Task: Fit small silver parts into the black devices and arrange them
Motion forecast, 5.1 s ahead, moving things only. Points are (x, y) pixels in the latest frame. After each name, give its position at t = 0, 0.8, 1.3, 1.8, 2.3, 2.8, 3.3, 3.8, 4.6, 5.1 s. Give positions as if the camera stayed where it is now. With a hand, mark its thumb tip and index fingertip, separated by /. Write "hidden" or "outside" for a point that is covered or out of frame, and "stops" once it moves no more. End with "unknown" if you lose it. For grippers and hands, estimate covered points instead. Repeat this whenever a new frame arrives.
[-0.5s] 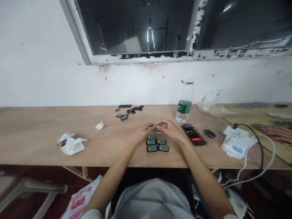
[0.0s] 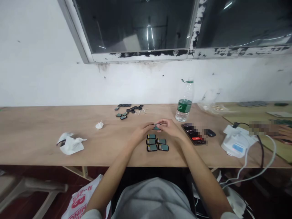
black device with grey-green face: (151, 136) (151, 136) (152, 136) (151, 132) stops
black device with grey-green face: (151, 141) (151, 141) (151, 141) (151, 136) stops
black device with grey-green face: (152, 147) (152, 147) (153, 147) (153, 141) stops
black device with grey-green face: (156, 128) (161, 134) (160, 135) (160, 132) (161, 130) stops
black device with grey-green face: (161, 141) (161, 141) (161, 141) (161, 135) (160, 134) stops
black device with grey-green face: (163, 147) (163, 147) (162, 146) (162, 140) stops
left hand: (150, 129)/(156, 126) (139, 135)/(145, 133) (152, 149)/(153, 142) (151, 143)/(152, 138) (148, 134)/(151, 132) (142, 138)/(142, 135) (145, 135)/(146, 132) (147, 137)/(149, 133) (145, 137)/(147, 133) (145, 137)/(147, 133)
right hand: (155, 125)/(156, 125) (163, 133)/(162, 134) (165, 152)/(161, 144) (163, 143)/(159, 137) (161, 135)/(156, 133) (162, 137)/(161, 137) (162, 137)/(160, 135) (164, 135)/(164, 135) (163, 137)/(166, 136) (163, 141)/(166, 137)

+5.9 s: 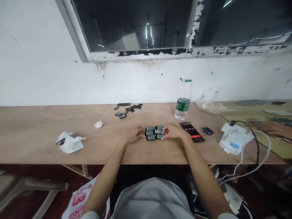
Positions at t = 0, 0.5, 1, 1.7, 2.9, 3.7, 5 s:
black device with grey-green face: (160, 136) (161, 137) (161, 137) (162, 137) (155, 128) (156, 127) (162, 138)
left hand: (145, 136)/(146, 132) (145, 137)/(147, 133) (146, 136)/(147, 128) (146, 137)/(147, 129) (150, 130)/(155, 127) (145, 128)/(154, 125) (137, 135)/(138, 131)
right hand: (162, 140)/(164, 136) (159, 136)/(164, 137) (162, 141)/(164, 136) (164, 142)/(164, 135) (154, 129)/(155, 127) (155, 127)/(158, 126) (163, 134)/(166, 135)

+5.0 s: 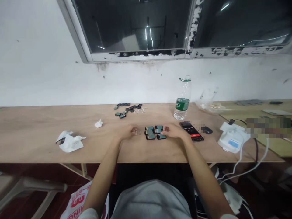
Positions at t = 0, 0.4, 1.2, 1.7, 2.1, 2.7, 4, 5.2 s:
black device with grey-green face: (158, 131) (158, 131) (164, 131) (154, 128) (152, 127) (153, 129) (153, 128) (160, 132)
left hand: (136, 134)/(138, 131) (139, 134)/(139, 130) (142, 129)/(142, 126) (145, 129)/(148, 128) (146, 131)/(148, 129) (148, 132)/(150, 130) (149, 134)/(151, 130) (135, 135)/(136, 131)
right hand: (162, 134)/(165, 134) (162, 132)/(158, 133) (166, 134)/(166, 131) (156, 129)/(156, 126) (152, 128)/(154, 125) (152, 130)/(154, 126) (153, 128)/(155, 126) (162, 130)/(163, 131)

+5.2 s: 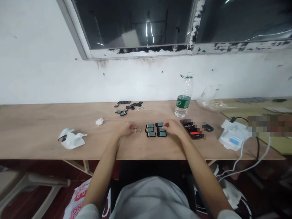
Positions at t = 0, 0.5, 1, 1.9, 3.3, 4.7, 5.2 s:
black device with grey-green face: (151, 134) (151, 134) (151, 135) (150, 127) (151, 127) (150, 136) (151, 137)
left hand: (136, 132)/(137, 128) (140, 132)/(139, 128) (142, 127)/(140, 128) (147, 130)/(149, 125) (148, 131)/(149, 127) (133, 122)/(132, 125) (133, 130)/(133, 130)
right hand: (163, 127)/(164, 128) (154, 135)/(153, 135) (154, 139)/(153, 135) (151, 127)/(152, 126) (151, 126)/(154, 125) (154, 134)/(151, 134) (154, 132)/(147, 131)

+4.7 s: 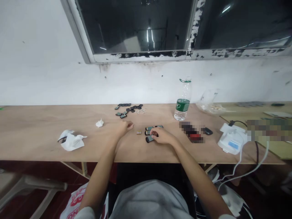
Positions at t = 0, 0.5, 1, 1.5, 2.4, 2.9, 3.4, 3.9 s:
left hand: (133, 125)/(132, 128) (133, 133)/(133, 133) (136, 133)/(135, 130) (140, 132)/(139, 129) (146, 131)/(149, 130) stops
right hand: (153, 137)/(150, 137) (154, 135)/(147, 134) (155, 134)/(152, 136) (154, 135)/(151, 133) (151, 129)/(149, 127) stops

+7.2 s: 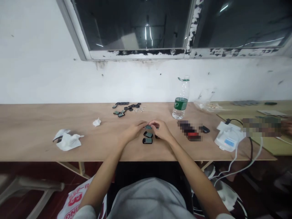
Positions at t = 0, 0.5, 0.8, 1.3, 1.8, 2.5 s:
left hand: (143, 128)/(150, 125) (139, 129)/(149, 122) (140, 128)/(149, 122) (144, 126)/(148, 125) (137, 124)/(138, 125) (130, 133)/(134, 130)
right hand: (151, 125)/(148, 126) (148, 125)/(150, 123) (148, 124)/(150, 123) (149, 124)/(150, 122) (151, 127)/(150, 125) (151, 132)/(146, 130)

